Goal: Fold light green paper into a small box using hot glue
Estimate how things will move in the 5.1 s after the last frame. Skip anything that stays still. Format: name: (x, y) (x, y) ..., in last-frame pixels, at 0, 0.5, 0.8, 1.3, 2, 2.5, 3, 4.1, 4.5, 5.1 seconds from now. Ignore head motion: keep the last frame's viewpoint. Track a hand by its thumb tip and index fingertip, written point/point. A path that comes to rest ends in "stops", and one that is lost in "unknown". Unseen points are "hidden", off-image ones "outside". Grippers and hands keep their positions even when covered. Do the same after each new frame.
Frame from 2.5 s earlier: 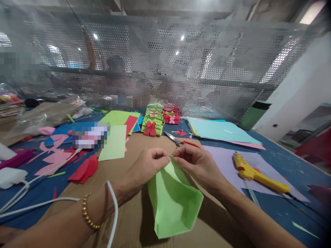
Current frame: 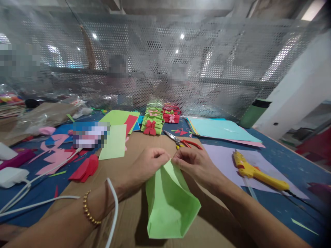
light green folded paper box: (171, 201) (170, 201) (170, 204) (169, 201) (170, 202) (169, 201) (171, 199) (176, 165) (176, 166) (176, 168)
left hand: (172, 156)/(165, 167) (173, 157)/(166, 167) (174, 160)/(166, 169) (172, 159)/(165, 167) (174, 155)/(166, 166) (171, 161)/(165, 167) (171, 148)/(172, 164) (163, 148)/(157, 138) (159, 144)/(159, 147) (163, 146)/(160, 144)
right hand: (172, 160)/(177, 165) (172, 155)/(181, 168) (170, 160)/(181, 168) (173, 163)/(177, 169) (172, 161)/(177, 166) (171, 161)/(177, 167) (172, 159)/(177, 165) (182, 144)/(187, 152) (183, 145)/(187, 153) (185, 147)/(185, 151)

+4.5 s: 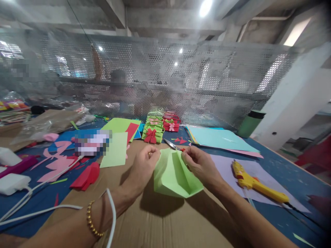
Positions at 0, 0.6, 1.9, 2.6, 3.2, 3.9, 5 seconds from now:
light green folded paper box: (176, 175) (175, 177) (177, 182) (176, 183) (177, 206) (176, 203) (180, 209)
left hand: (159, 153)/(159, 156) (163, 154)/(161, 152) (165, 157)/(160, 158) (166, 160)/(160, 159) (179, 172)/(174, 178) (178, 166)/(176, 178) (181, 173)/(175, 180)
right hand: (183, 154)/(186, 162) (184, 156)/(184, 160) (183, 155)/(187, 160) (187, 147)/(186, 162) (177, 165)/(184, 173) (180, 165)/(177, 164) (185, 168)/(181, 167)

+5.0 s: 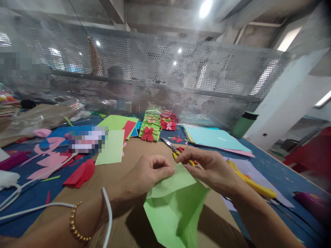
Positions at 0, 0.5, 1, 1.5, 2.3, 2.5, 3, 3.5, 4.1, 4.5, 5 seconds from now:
light green folded paper box: (176, 205) (175, 207) (171, 206) (170, 201) (171, 207) (171, 207) (171, 212) (168, 214) (174, 210) (162, 175) (165, 184)
left hand: (177, 170)/(171, 177) (177, 170)/(175, 175) (175, 167)/(174, 170) (174, 163)/(173, 166) (175, 166)/(174, 171) (174, 165)/(173, 171) (174, 171)/(173, 178) (170, 169)/(169, 176) (176, 166)/(167, 171) (158, 148)/(155, 150) (165, 156)/(162, 155)
right hand: (181, 165)/(177, 164) (180, 165)/(179, 167) (181, 162)/(178, 166) (185, 166)/(177, 170) (176, 163)/(180, 170) (179, 158)/(180, 169) (176, 169)/(181, 175) (173, 167)/(186, 177) (177, 158)/(184, 173) (174, 158)/(173, 161) (173, 162)/(179, 167)

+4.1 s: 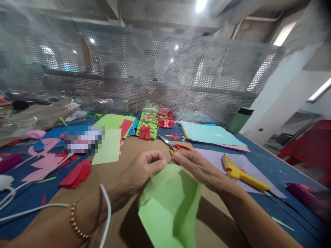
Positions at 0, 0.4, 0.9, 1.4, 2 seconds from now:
light green folded paper box: (170, 205) (158, 172) (162, 181) (158, 176) (164, 153)
left hand: (172, 162)/(163, 168) (154, 145)/(152, 148) (161, 153)/(159, 152) (159, 147)/(157, 144) (171, 162)/(169, 137)
right hand: (172, 155)/(180, 169) (170, 155)/(170, 158) (169, 159)/(175, 164) (169, 155)/(176, 164) (168, 154)/(174, 158)

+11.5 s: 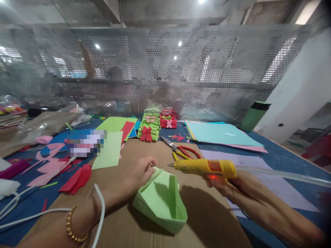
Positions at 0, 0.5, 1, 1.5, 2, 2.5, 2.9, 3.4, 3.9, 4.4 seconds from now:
yellow hot glue gun: (207, 169) (189, 165) (185, 166) (183, 167) (182, 167) (182, 168) (183, 166) (183, 166) (196, 159) (201, 158)
left hand: (152, 170)/(156, 169) (153, 172)/(153, 179) (153, 173)/(153, 178) (153, 172)/(153, 179) (153, 173)/(154, 179) (153, 173)/(154, 179) (153, 172)/(154, 179) (154, 173)/(155, 179) (157, 176)/(160, 184) (155, 179)/(160, 185)
right hand: (208, 184)/(198, 180) (191, 178)/(190, 180) (185, 176)/(193, 182) (183, 175)/(188, 181) (183, 177)/(184, 180) (181, 175)/(187, 182) (183, 174)/(187, 181) (183, 175)/(180, 176) (201, 171)/(203, 176) (203, 169)/(205, 173)

